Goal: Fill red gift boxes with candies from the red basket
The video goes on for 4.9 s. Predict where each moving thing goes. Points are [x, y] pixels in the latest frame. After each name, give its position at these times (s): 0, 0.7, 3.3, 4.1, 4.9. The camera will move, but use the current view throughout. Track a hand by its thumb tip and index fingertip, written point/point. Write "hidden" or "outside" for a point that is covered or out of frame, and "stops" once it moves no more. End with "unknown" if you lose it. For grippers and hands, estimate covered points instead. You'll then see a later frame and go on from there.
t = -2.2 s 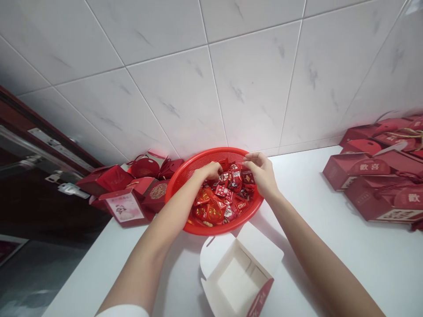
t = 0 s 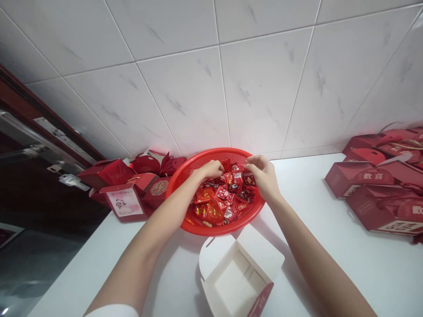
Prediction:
left hand: [221, 177]/[223, 178] [220, 177]/[219, 178] [215, 178]/[211, 171] [236, 161]/[235, 161] [242, 170]/[236, 168]
right hand: [246, 165]/[248, 161] [246, 164]/[248, 161] [253, 158]/[255, 157] [249, 155]/[249, 158] [256, 153]/[257, 158]

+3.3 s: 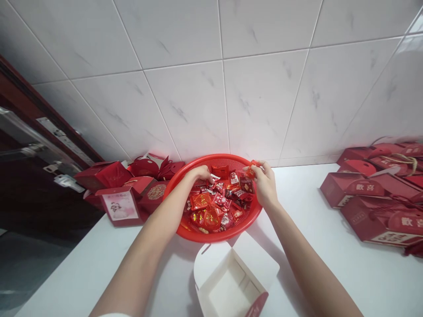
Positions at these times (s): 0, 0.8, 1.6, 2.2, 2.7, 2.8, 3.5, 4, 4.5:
handful of red wrapped candies: [251, 169] [246, 165] [252, 167] [249, 167] [246, 173] [246, 173] [245, 173] [241, 171] [230, 173]
left hand: [214, 183]/[210, 177] [235, 168]/[234, 167] [240, 176]/[235, 175] [246, 165]/[244, 167] [220, 185]/[218, 183] [211, 187]/[210, 184] [215, 178]/[211, 179] [225, 172]/[217, 172] [226, 164]/[218, 171]
right hand: [251, 165]/[253, 165] [248, 163]/[248, 165] [255, 161]/[255, 166] [253, 162]/[252, 165] [250, 164]/[250, 167] [250, 164]/[250, 167] [249, 164]/[249, 168] [244, 166]/[245, 170] [236, 169]/[239, 171]

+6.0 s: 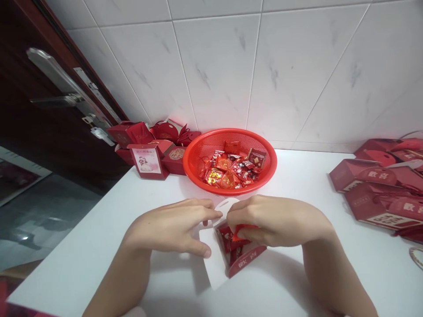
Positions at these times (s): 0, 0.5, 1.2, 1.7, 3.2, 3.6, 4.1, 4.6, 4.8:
red gift box with white lining: [234, 247] [238, 248] [241, 235] [246, 241] [239, 243] [240, 238] [240, 237] [256, 230] [258, 226]
left hand: [213, 253]/[222, 228] [209, 249]/[232, 222] [225, 241]/[226, 222] [245, 219]/[233, 218] [235, 230]/[230, 235] [240, 223]/[229, 239] [235, 233]/[238, 229] [256, 222]/[253, 217] [259, 219]/[256, 214]
right hand: [240, 233]/[229, 244] [245, 226]/[232, 231] [259, 239]/[262, 229] [253, 260]/[258, 223] [253, 258]/[247, 250] [259, 247]/[256, 233] [258, 229]/[257, 220] [251, 237]/[256, 216] [245, 243]/[253, 207]

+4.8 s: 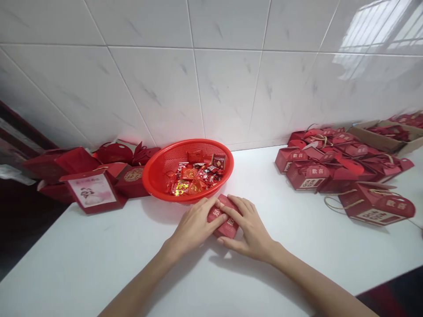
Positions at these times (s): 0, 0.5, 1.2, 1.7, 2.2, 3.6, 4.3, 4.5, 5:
red gift box with white lining: [224, 217] [241, 208] [330, 195] [335, 198] stops
red gift box with pink wedding picture: [93, 192] [93, 192] [93, 192] [93, 192] [88, 196] [218, 240] [224, 208] [219, 207] [222, 204]
left hand: [225, 212]/[224, 210] [224, 214]/[223, 202] [183, 199]/[182, 187] [61, 185]/[60, 174] [65, 189]/[60, 176] [202, 202]/[206, 198] [228, 226]/[238, 226] [284, 309]/[281, 303] [261, 251]/[270, 249]
right hand: [218, 239]/[219, 204] [239, 215]/[238, 194] [324, 191]/[335, 182] unknown

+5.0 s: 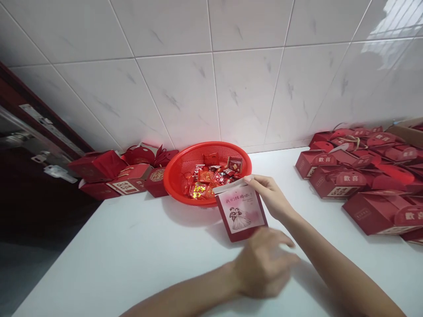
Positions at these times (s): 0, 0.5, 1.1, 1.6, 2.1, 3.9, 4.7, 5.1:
red gift box with pink wedding picture: [241, 210] [244, 212] [245, 228] [254, 254] [250, 242] [224, 231] stops
bunch of candies with dark red packet: [235, 165] [235, 165] [235, 165] [235, 165] [235, 165] [234, 162] [224, 144] [230, 141]
left hand: [287, 266]/[297, 265] [232, 200]/[234, 189] [244, 232]/[242, 246] [256, 267]/[243, 284] [249, 253]/[240, 260] [233, 155]/[233, 154] [224, 143]/[224, 146] [224, 140]/[225, 146]
right hand: [243, 177]/[241, 189] [248, 177]/[251, 193] [239, 200]/[234, 211] [262, 244]/[240, 231] [263, 225]/[245, 219] [235, 146]/[234, 144] [222, 149]/[221, 146] [227, 143]/[228, 144]

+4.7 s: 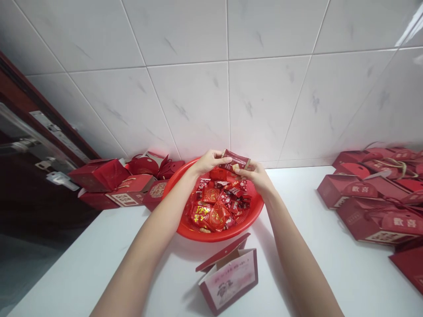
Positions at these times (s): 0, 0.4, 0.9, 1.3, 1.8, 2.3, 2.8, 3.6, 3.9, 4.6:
bunch of candies with dark red packet: [235, 162] [242, 158] [244, 154] [241, 156] [238, 174] [236, 171] [245, 166] [241, 166] [240, 166] [247, 166]
left hand: [235, 161]/[234, 163] [235, 157]/[236, 163] [242, 185]/[241, 184] [247, 189]/[246, 187] [233, 189]/[231, 187] [236, 181]/[227, 182] [229, 202]/[236, 197] [236, 164]/[236, 166] [238, 162]/[237, 165] [235, 197]/[236, 194]
right hand: [233, 168]/[232, 163] [239, 161]/[240, 161] [245, 158]/[244, 159] [242, 160]/[241, 160] [237, 165]/[233, 160] [233, 170]/[237, 170] [241, 160]/[244, 163] [235, 167]/[236, 167] [234, 169]/[234, 167] [239, 166]/[242, 164]

